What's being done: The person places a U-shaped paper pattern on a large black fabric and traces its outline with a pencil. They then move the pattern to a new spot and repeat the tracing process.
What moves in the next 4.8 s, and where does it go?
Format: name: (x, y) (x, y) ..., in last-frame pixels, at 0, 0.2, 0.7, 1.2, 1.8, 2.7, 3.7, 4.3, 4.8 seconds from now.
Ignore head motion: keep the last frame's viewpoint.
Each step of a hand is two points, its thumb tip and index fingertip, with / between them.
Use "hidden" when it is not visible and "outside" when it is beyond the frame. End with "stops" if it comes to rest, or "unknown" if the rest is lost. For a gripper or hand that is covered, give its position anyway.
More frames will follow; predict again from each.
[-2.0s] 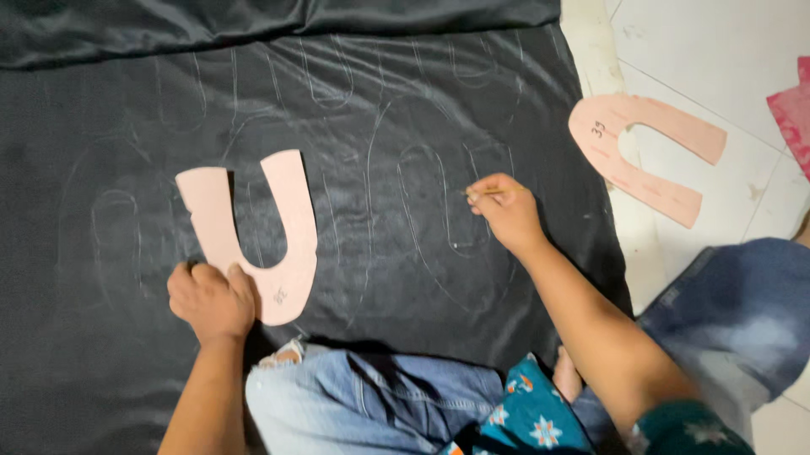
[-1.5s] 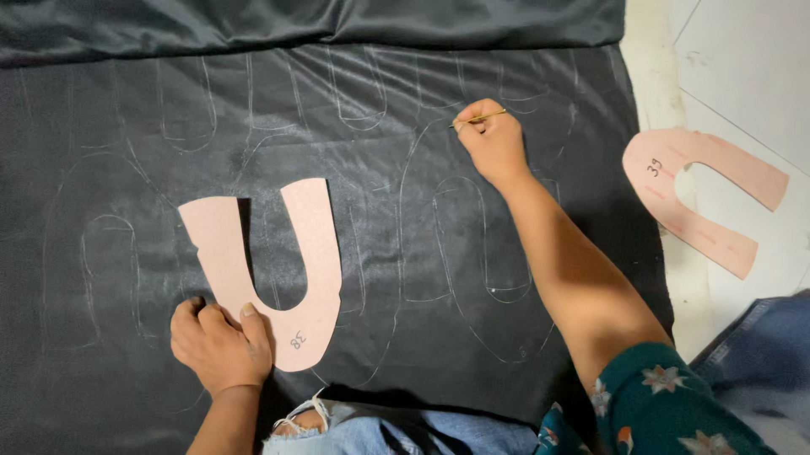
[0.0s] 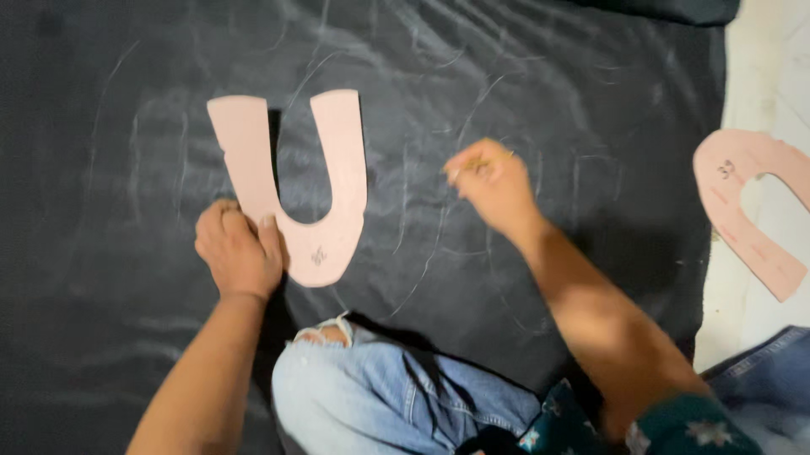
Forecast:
pink U-shaped paper pattern marked 38: (314, 244) (308, 242) (307, 243) (304, 244) (304, 245) (303, 247) (320, 262) stops
thin yellow tracing pencil: (473, 166) (419, 255) (404, 302) (403, 309) (403, 301) (403, 304) (393, 57) stops
left hand: (272, 221)/(250, 218) (266, 218)/(242, 210) (273, 215)/(246, 207) (272, 216)/(246, 209) (271, 218)/(246, 213) (272, 220)/(245, 213) (293, 235)/(268, 196) (294, 233)/(269, 195) unknown
right hand: (457, 173)/(455, 168) (409, 263)/(407, 256) (391, 309)/(391, 305) (390, 313)/(389, 311) (390, 311)/(392, 308) (391, 310)/(389, 310) (372, 64)/(377, 62) stops

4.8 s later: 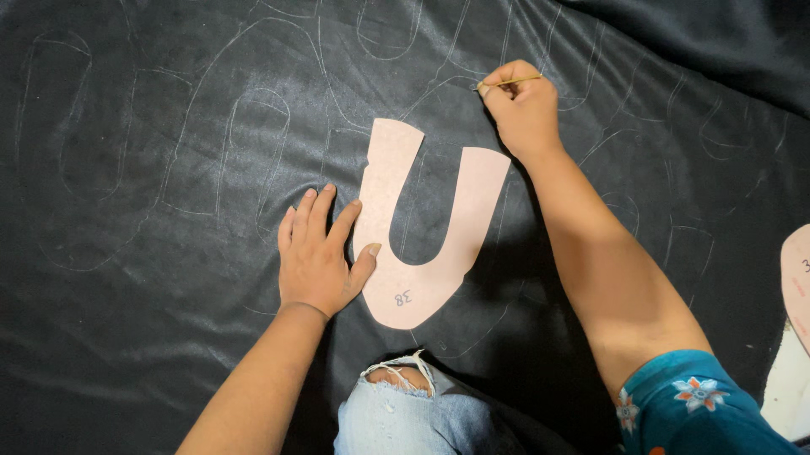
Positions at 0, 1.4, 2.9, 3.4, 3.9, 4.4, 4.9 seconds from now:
thin yellow tracing pencil: (509, 82) (354, 257) (296, 275) (287, 282) (303, 255) (388, 199) (326, 36)
right hand: (483, 87)/(487, 86) (335, 275)/(335, 269) (286, 288)/(282, 288) (277, 290)/(273, 291) (285, 277)/(286, 272) (375, 211)/(376, 206) (310, 44)/(310, 41)

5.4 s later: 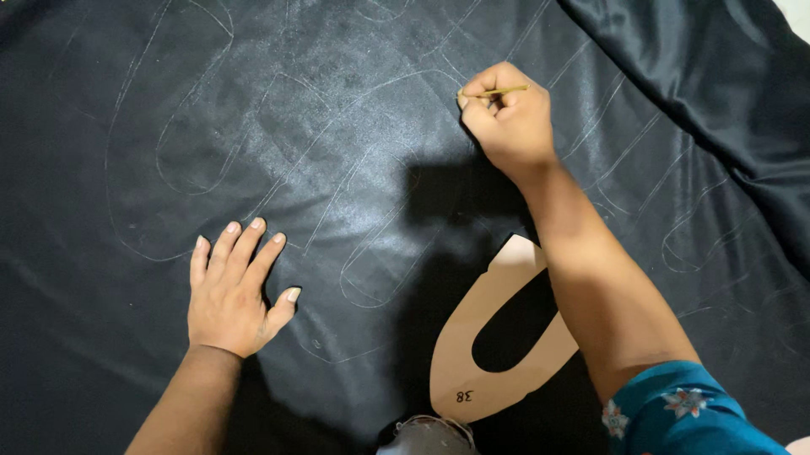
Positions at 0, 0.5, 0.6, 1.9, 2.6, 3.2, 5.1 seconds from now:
pink U-shaped paper pattern marked 38: (473, 385) (473, 385) (473, 385) (473, 385) (473, 385) (457, 387) outside
thin yellow tracing pencil: (494, 92) (498, 87) (498, 88) (364, 244) hidden hidden hidden
left hand: (297, 290)/(279, 238) (297, 288)/(278, 237) (297, 288)/(279, 237) (293, 284)/(253, 224) (303, 293)/(280, 222) (279, 298)/(276, 234) unknown
right hand: (467, 99)/(468, 97) (469, 90)/(470, 89) (468, 94)/(471, 91) (346, 252)/(351, 247) (320, 361)/(330, 355) (500, 392)/(499, 364) outside

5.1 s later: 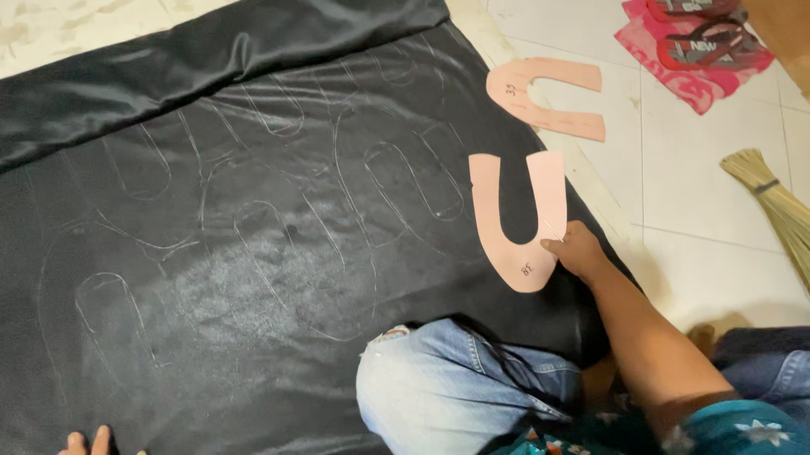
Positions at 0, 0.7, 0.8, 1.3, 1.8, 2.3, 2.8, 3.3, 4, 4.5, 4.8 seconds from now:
pink U-shaped paper pattern marked 38: (524, 259) (562, 299) (572, 289) (545, 228) (529, 216) (519, 204) (520, 205) (518, 211) (516, 216) (508, 211) (506, 205)
thin yellow tracing pencil: hidden (600, 261) hidden hidden hidden hidden hidden (566, 231) (556, 222) (546, 217) (554, 217)
right hand: (537, 242)/(546, 237) (593, 263)/(600, 266) (603, 249)/(607, 253) (617, 214)/(608, 219) (566, 225)/(571, 211) (630, 181)/(616, 170) (583, 256)/(579, 228) (553, 257)/(571, 223) (553, 241)/(578, 232) (543, 234)/(574, 222) (548, 233)/(564, 219)

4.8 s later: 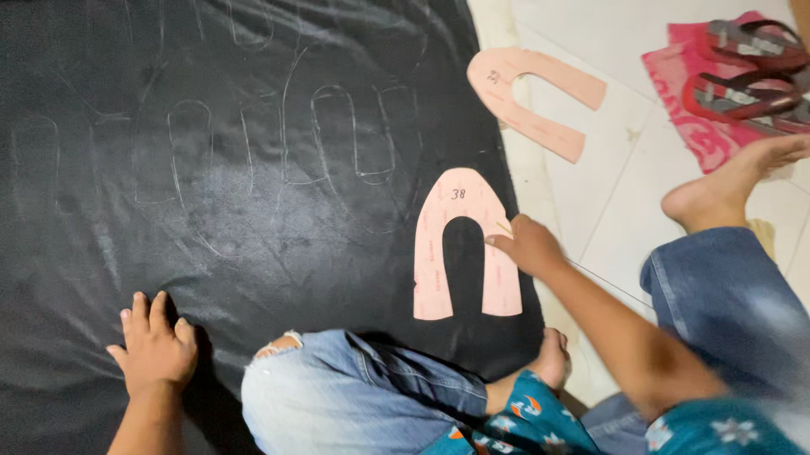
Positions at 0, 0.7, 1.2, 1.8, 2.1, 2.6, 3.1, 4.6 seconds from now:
pink U-shaped paper pattern marked 38: (462, 200) (470, 208) (455, 201) (454, 193) (454, 192) (453, 189) stops
thin yellow tracing pencil: (504, 227) (515, 238) (513, 232) (527, 256) (522, 250) (515, 240) (515, 229) hidden
left hand: (187, 320)/(158, 292) (373, 295)/(357, 251) (423, 296)/(406, 245) (418, 324)/(406, 247) (422, 319)/(409, 248) (425, 313)/(413, 252) stops
right hand: (489, 241)/(515, 235) (498, 255)/(516, 237) (495, 243)/(506, 227) (512, 256)/(513, 240) (501, 259)/(502, 242) (502, 252)/(509, 245) (497, 243)/(509, 239) (523, 212)/(530, 199)

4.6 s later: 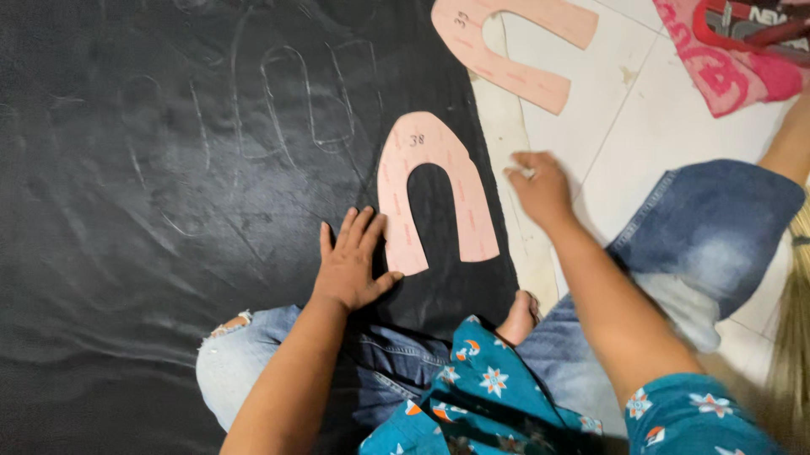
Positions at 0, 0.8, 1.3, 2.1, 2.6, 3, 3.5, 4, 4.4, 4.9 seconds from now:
pink U-shaped paper pattern marked 38: (424, 145) (424, 145) (424, 145) (424, 145) (427, 257) (406, 148) (225, 76) (410, 281) (414, 295) (423, 295)
pink U-shaped paper pattern marked 39: (470, 21) (468, 20) (529, 12) (433, 154) (432, 152) (435, 150) (433, 144) (424, 132) stops
thin yellow tracing pencil: hidden (547, 92) (567, 122) (458, 253) (506, 215) (512, 215) (504, 212) (498, 197) (459, 254) (464, 257)
left hand: (398, 278)/(382, 218) (399, 277)/(393, 224) (399, 275)/(394, 221) (394, 249)/(382, 236) (392, 237)/(375, 230) (391, 230)/(391, 227) (254, 225)/(260, 218) (298, 236)/(284, 214) (334, 230)/(322, 198) (340, 239)/(311, 204)
right hand: (505, 171)/(514, 155) (525, 109)/(547, 70) (546, 135)/(557, 127) (455, 268)/(451, 243) (481, 241)/(512, 208) (484, 236)/(515, 210) (486, 217)/(497, 212) (483, 199)/(496, 196) (442, 261)/(464, 276) (457, 268)/(470, 279)

